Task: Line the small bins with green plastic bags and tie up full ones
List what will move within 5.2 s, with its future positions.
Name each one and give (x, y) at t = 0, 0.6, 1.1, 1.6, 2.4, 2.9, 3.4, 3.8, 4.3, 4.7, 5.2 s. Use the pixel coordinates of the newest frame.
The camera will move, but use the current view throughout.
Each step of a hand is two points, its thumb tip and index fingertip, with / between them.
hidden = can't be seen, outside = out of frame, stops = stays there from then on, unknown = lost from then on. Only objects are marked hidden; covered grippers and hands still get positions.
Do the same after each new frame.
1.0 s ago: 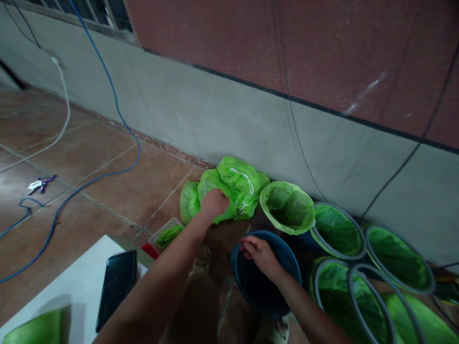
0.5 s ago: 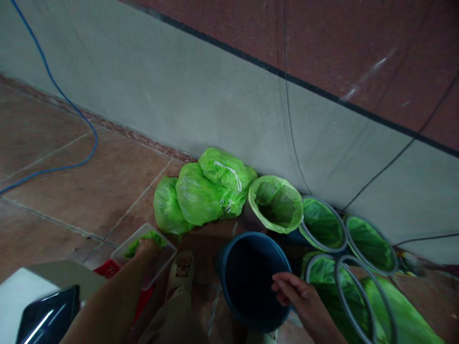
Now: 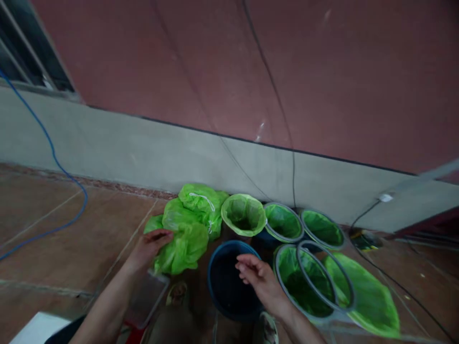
green plastic bag: (179, 245) outside outside outside outside outside outside outside (304, 307) outside hidden
left hand: (179, 234)/(177, 235) outside/(297, 308) (228, 332)/(224, 301) (199, 337)/(215, 319) (198, 298)/(209, 286) (219, 340)/(213, 307) unknown
right hand: (240, 266)/(238, 260) outside/(343, 306) outside outside outside outside outside unknown

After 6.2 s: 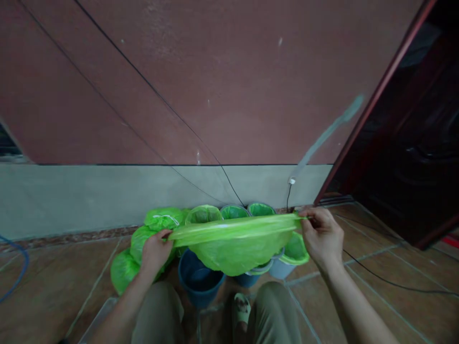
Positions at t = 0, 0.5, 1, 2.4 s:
green plastic bag: (235, 241) (225, 263) (229, 249) (220, 252)
left hand: (171, 241)/(175, 235) (177, 241)/(176, 236) (175, 242)/(173, 237) (157, 247)/(161, 238)
right hand: (304, 221)/(298, 219) (288, 239)/(283, 235) (285, 237)/(286, 239) (277, 243)/(274, 240)

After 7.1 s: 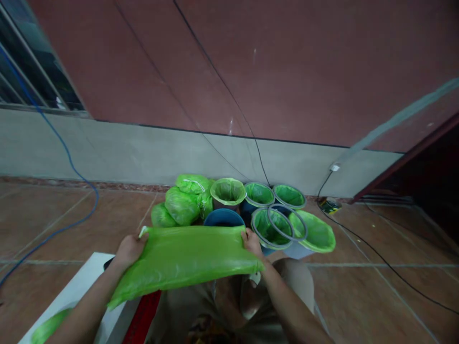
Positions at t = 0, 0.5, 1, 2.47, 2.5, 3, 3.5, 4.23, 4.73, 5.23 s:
green plastic bag: (190, 257) (187, 264) (195, 245) (199, 221) (200, 219) (222, 221) (226, 223) (227, 231) (224, 223) (225, 221)
left hand: (150, 233)/(146, 237) (150, 263)/(154, 255) (143, 239)/(142, 225) unknown
right hand: (240, 230)/(242, 235) (237, 251)/(230, 256) (257, 236)/(254, 229) (247, 222)/(246, 223) (246, 222)/(244, 223) (239, 216)/(236, 216) (223, 225)/(223, 220) (227, 227)/(226, 223) (229, 212)/(229, 214) (246, 230)/(245, 228)

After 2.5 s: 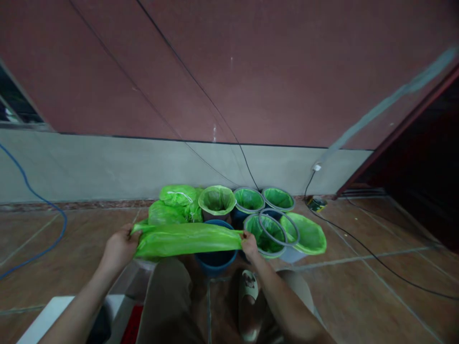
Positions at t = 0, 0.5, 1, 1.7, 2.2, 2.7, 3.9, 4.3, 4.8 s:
green plastic bag: (186, 239) (212, 237) (217, 237) (218, 248) (214, 239) (215, 235) (214, 241) (217, 243) (219, 242)
left hand: (140, 229)/(140, 229) (202, 227)/(205, 225) (217, 241)/(219, 237) (213, 226)/(217, 229) (217, 228)/(216, 224) (198, 225)/(203, 224) (209, 234)/(208, 222) (205, 225)/(207, 227) (203, 224)/(206, 227)
right hand: (237, 235)/(236, 237) (230, 229)/(227, 229) (214, 241)/(213, 235) (218, 242)/(216, 237) (219, 225)/(220, 227) (239, 243)/(237, 241) (240, 230)/(239, 233) (233, 236)/(232, 225) (231, 222)/(230, 225)

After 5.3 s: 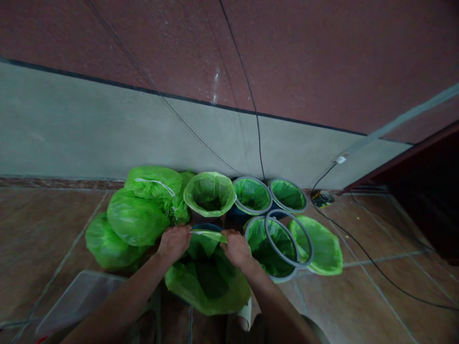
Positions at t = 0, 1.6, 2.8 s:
left hand: (190, 233)/(189, 235) (173, 237)/(175, 232) (177, 238)/(182, 233)

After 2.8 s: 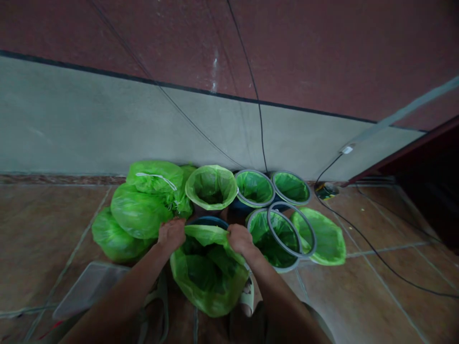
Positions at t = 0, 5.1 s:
green plastic bag: (209, 269) (202, 254)

